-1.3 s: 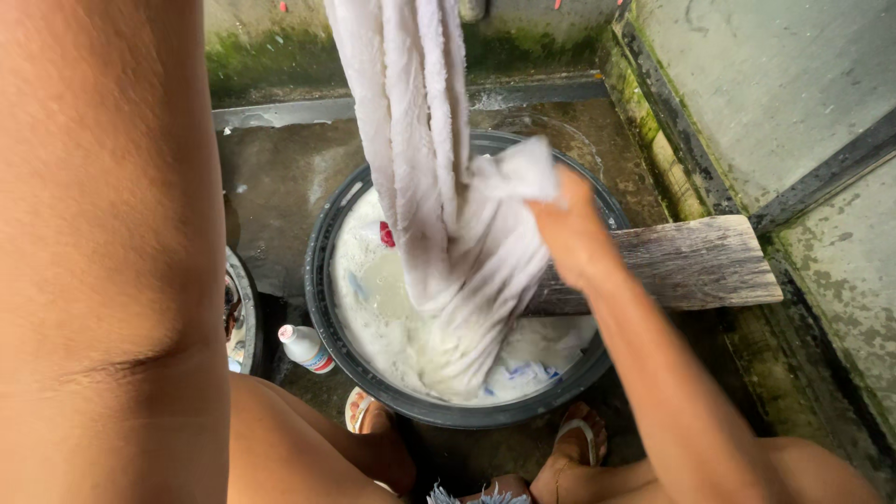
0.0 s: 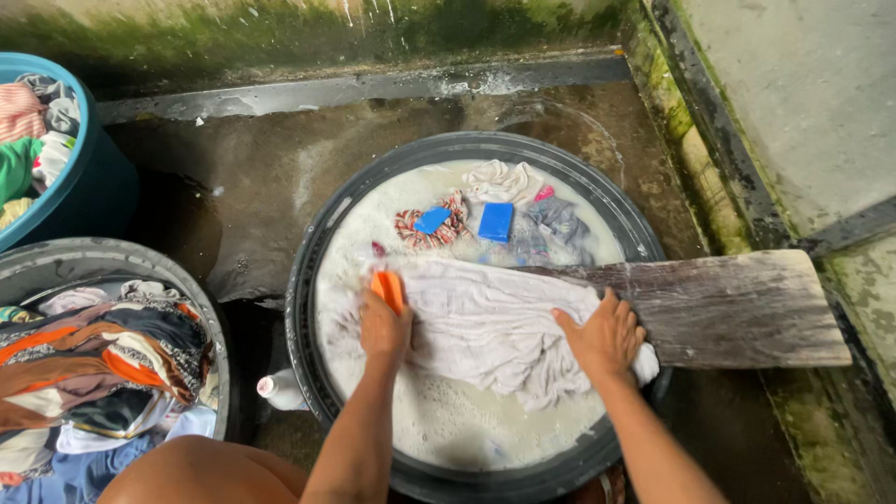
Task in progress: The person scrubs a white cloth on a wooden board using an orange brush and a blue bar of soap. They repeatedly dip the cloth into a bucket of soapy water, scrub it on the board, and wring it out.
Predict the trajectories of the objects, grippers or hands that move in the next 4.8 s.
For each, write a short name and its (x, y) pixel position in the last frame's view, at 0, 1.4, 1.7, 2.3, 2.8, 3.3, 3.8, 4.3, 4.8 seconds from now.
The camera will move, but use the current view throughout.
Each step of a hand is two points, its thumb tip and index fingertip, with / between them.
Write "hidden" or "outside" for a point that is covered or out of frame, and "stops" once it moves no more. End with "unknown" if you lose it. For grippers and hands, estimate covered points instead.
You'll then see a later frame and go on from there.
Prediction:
white cloth: (490, 325) (523, 342) (498, 345) (495, 344) (517, 342) (517, 342) (546, 347) (531, 343) (525, 340)
orange scrub brush: (388, 291) (457, 288) (583, 290) (593, 297) (386, 254) (377, 251) stops
small worn blue soap bar: (431, 220) (431, 220) (431, 220) (431, 220) (431, 220) (428, 222) (522, 296) (494, 301) (519, 310)
left hand: (405, 305)/(363, 285) (474, 299)/(453, 265) (578, 310)/(563, 267) (587, 319)/(577, 275) (401, 277)/(378, 235) (437, 228)/(437, 220) (532, 306)/(537, 290) (512, 305)/(491, 283) (509, 303)/(495, 280)
right hand: (558, 314)/(609, 294) (629, 317)/(643, 307) (632, 316)/(645, 309) (629, 314)/(642, 306) (629, 309)/(642, 308) (631, 307)/(645, 308) (628, 312)/(642, 308) (629, 310)/(642, 307) (625, 317)/(642, 304)

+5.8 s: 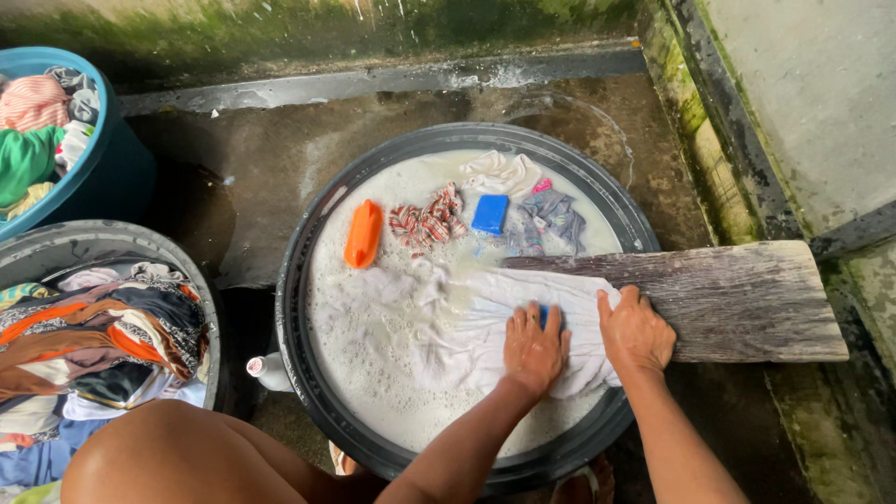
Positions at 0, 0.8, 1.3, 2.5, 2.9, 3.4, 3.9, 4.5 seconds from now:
white cloth: (483, 329) (513, 330) (483, 303) (500, 306) (499, 301) (491, 302) (503, 306) (504, 307)
small worn blue soap bar: (540, 315) (436, 337) (378, 350) (448, 293) (608, 290) (528, 283) (456, 277) (474, 306)
left hand: (566, 335)/(552, 306) (347, 277)/(357, 260) (383, 333)/(384, 325) (459, 299)/(444, 275) (613, 306)/(615, 273) (555, 288)/(535, 258) (466, 289)/(450, 265) (485, 315)/(477, 294)
right hand: (601, 295)/(627, 300) (617, 291)/(618, 284) (587, 326)/(620, 302) (644, 305)/(628, 277) stops

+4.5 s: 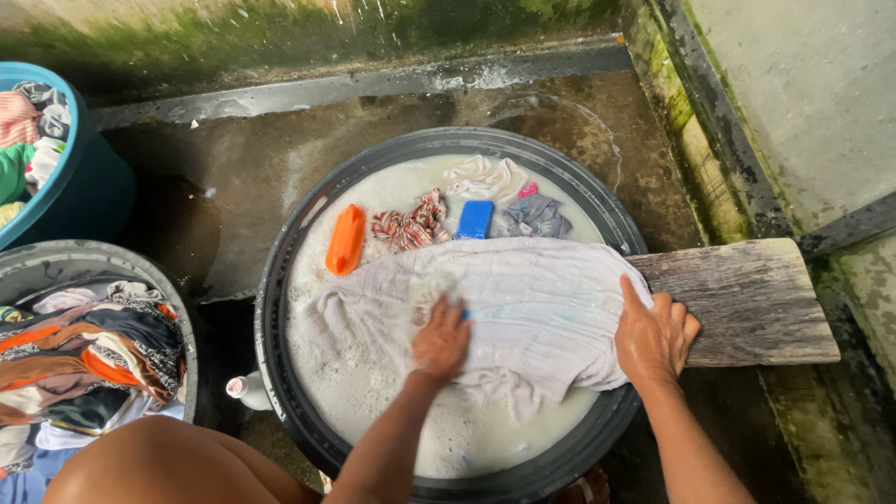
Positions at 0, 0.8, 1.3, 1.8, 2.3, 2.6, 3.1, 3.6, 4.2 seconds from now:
white cloth: (493, 315) (490, 312) (500, 315) (484, 318) (488, 313) (488, 316) (486, 320) (545, 330) (524, 329)
orange scrub brush: (344, 239) (344, 239) (344, 239) (344, 239) (347, 233) (329, 239) (628, 313) (521, 306) (471, 319)
small worn blue soap bar: (462, 315) (442, 314) (437, 291) (432, 271) (429, 225) stops
left hand: (473, 324)/(465, 302) (459, 321)/(446, 299) (495, 301)/(501, 275) (434, 266)/(432, 264) (366, 259)/(330, 236) (353, 267)/(311, 237) (623, 344)/(600, 280) (528, 321)/(505, 279) (490, 326)/(470, 286)
right hand: (628, 312)/(623, 280) (624, 309)/(622, 278) (625, 309)/(624, 278) (623, 307)/(621, 277) (622, 306)/(619, 276) (608, 314)/(670, 282) (654, 317)/(650, 317) (662, 309)/(673, 323) (651, 311)/(661, 327)

